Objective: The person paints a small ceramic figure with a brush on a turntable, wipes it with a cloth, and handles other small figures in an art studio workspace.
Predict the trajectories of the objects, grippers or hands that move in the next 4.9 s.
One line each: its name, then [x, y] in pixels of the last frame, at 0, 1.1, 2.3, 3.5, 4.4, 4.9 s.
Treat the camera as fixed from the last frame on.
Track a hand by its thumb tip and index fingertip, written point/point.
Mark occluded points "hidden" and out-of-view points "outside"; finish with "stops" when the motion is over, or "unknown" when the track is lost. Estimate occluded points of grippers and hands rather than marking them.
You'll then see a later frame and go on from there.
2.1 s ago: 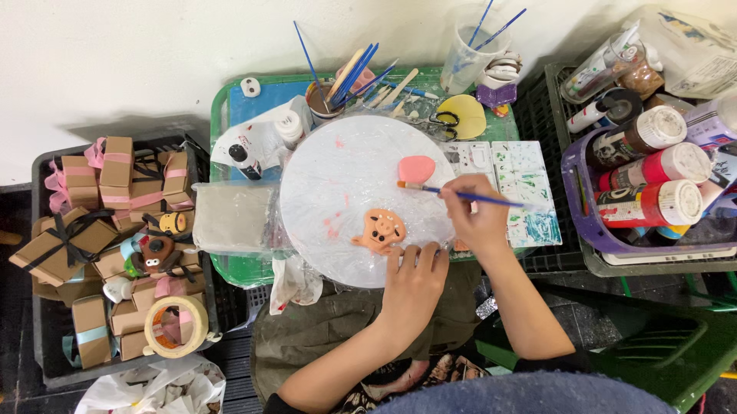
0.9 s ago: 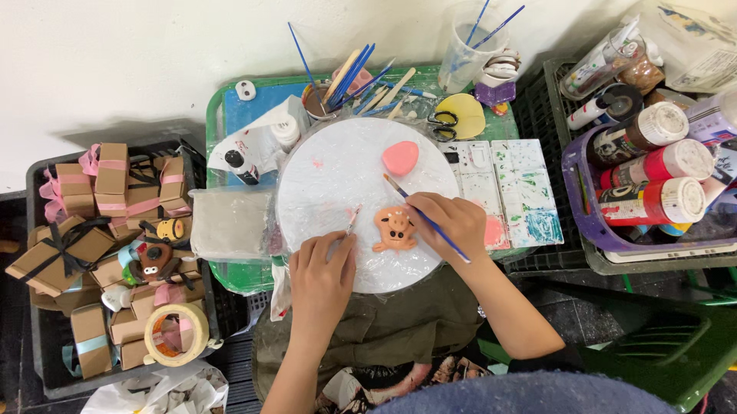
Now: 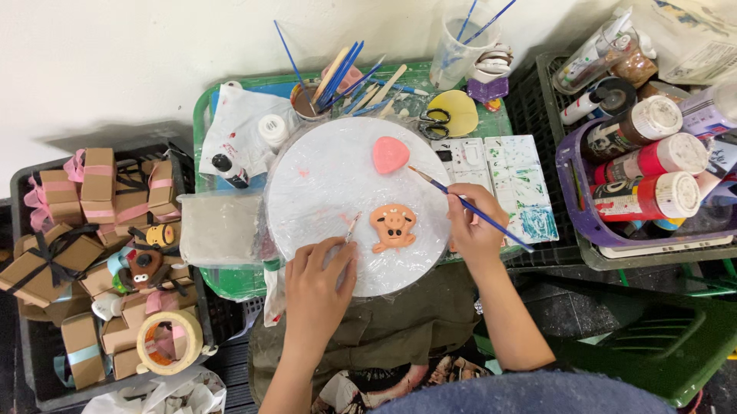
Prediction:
dark blue flat paintbrush: [470, 208] [447, 208] [441, 222] [451, 221] [450, 220] [542, 230]
light blue sculpting tool: [346, 239] [337, 259] stops
left hand: [350, 264]/[349, 247] [379, 189]/[388, 159] [386, 192]/[386, 160] [371, 187]/[385, 160] [369, 186]/[385, 160] [319, 223]/[318, 212]
right hand: [452, 194]/[454, 190] [430, 192]/[438, 189] [419, 209]/[429, 205] [428, 206]/[434, 203] [427, 208]/[434, 203] [535, 215]/[538, 213]

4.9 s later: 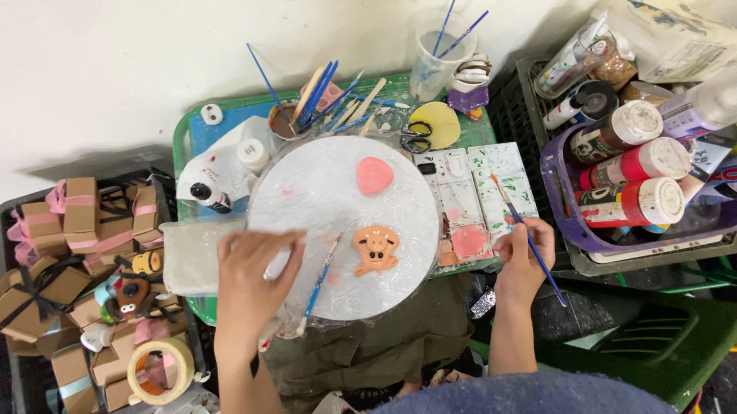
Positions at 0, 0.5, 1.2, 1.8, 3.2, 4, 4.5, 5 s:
dark blue flat paintbrush: [529, 239] [482, 259] [478, 271] [486, 258] [507, 278] [313, 210] [321, 203] [319, 208]
light blue sculpting tool: [319, 283] [319, 283] [309, 284] [279, 264] [283, 240] stops
left hand: [300, 249]/[298, 238] [282, 331]/[268, 341] [292, 321]/[282, 312] [288, 307]/[273, 303] [328, 324]/[325, 312] [359, 318]/[353, 298] stops
right hand: [521, 224]/[524, 222] [477, 253]/[476, 249] [473, 263]/[471, 261] [473, 256]/[473, 251] [484, 261]/[489, 260] [313, 236]/[333, 227] [314, 218]/[331, 210] [317, 229]/[335, 223]

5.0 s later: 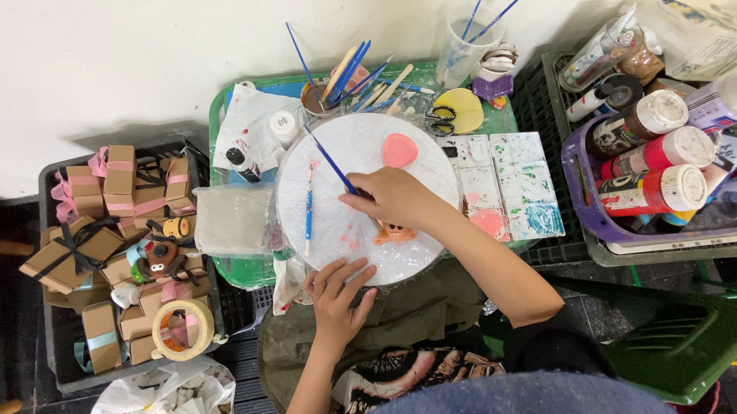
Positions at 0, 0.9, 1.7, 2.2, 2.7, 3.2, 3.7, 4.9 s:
dark blue flat paintbrush: [344, 181] [391, 146] [438, 154] [413, 162] [486, 222] [476, 234] [487, 228] [480, 247]
right hand: [342, 200]/[359, 196] [376, 160]/[380, 162] [407, 170]/[408, 170] [395, 171]/[397, 169] [467, 221]/[473, 215] [454, 233]/[457, 229] [465, 228]/[467, 225] [445, 240]/[449, 235]

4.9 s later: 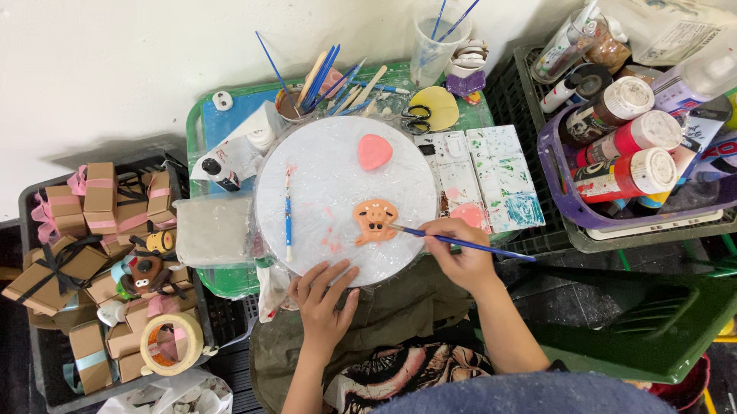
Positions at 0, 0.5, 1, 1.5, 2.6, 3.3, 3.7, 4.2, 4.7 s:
dark blue flat paintbrush: [461, 243] [461, 251] [428, 258] [464, 240] [480, 229] [471, 234] [483, 232] [507, 236] [455, 255]
left hand: [358, 288]/[354, 271] [357, 288]/[354, 271] [357, 289]/[354, 272] [357, 289]/[354, 272] [357, 289]/[354, 272] [355, 289]/[355, 271] [345, 294]/[349, 276] [268, 314]/[260, 324] [263, 305]/[257, 296]
right hand: [426, 238]/[430, 233] [429, 240]/[433, 237] [398, 246]/[404, 239] [431, 236]/[433, 229] [462, 227]/[465, 226] [455, 229]/[455, 233] [469, 224]/[469, 227] [485, 229]/[487, 227] [437, 248]/[429, 241]

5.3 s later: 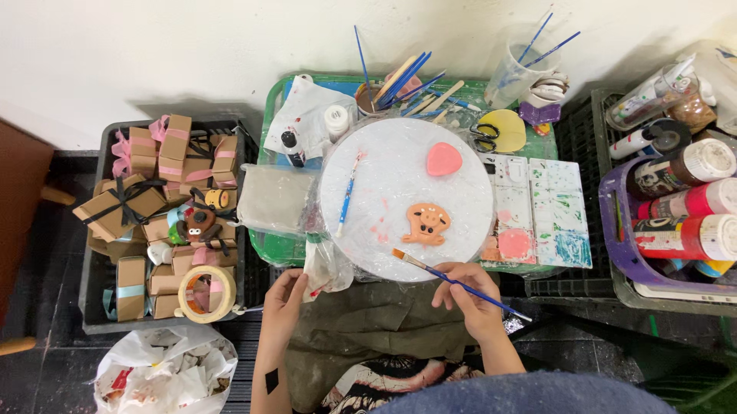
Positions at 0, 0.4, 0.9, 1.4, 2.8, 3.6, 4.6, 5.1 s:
dark blue flat paintbrush: [461, 285] [585, 290] [618, 275] [602, 244] [651, 250] [359, 309] [366, 310] [369, 320]
left hand: [304, 277]/[312, 275] [289, 278]/[294, 275] [288, 280]/[286, 272] [290, 278]/[288, 269] [295, 276]/[290, 264] [295, 283]/[306, 275] [300, 285]/[315, 278] [311, 287]/[320, 277]
right hand: [455, 285]/[451, 277] [558, 264]/[560, 261] [604, 258]/[602, 258] [600, 237]/[599, 236] [641, 234]/[636, 235] [342, 303]/[349, 296] [346, 297]/[358, 304] [351, 311]/[358, 306]

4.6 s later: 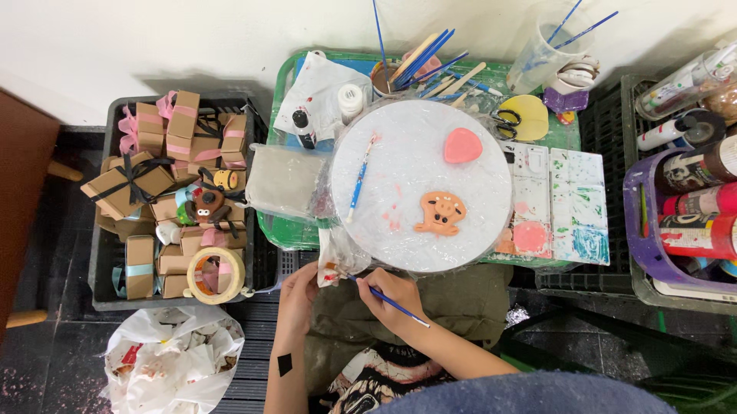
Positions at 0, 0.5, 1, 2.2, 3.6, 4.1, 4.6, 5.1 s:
dark blue flat paintbrush: [379, 294] [383, 304] [370, 304] [387, 302] [526, 253] [514, 240] [484, 219] [484, 219]
paint-stained white cloth: [341, 255] [342, 257] [338, 257] [340, 257] [340, 249] [352, 257] [363, 263] [359, 258]
left hand: [310, 267]/[325, 261] [322, 270]/[331, 260] [317, 264]/[323, 261] [323, 255]/[332, 261] [343, 245]/[336, 235] [315, 261]/[312, 256] [340, 260]/[350, 253] [342, 262]/[332, 249]
right hand: [359, 281]/[371, 288] [364, 295]/[371, 290] [353, 296]/[356, 288] [368, 293]/[372, 288] [519, 245]/[520, 225] [505, 238]/[503, 212] [500, 234]/[482, 195] [513, 239]/[511, 219]

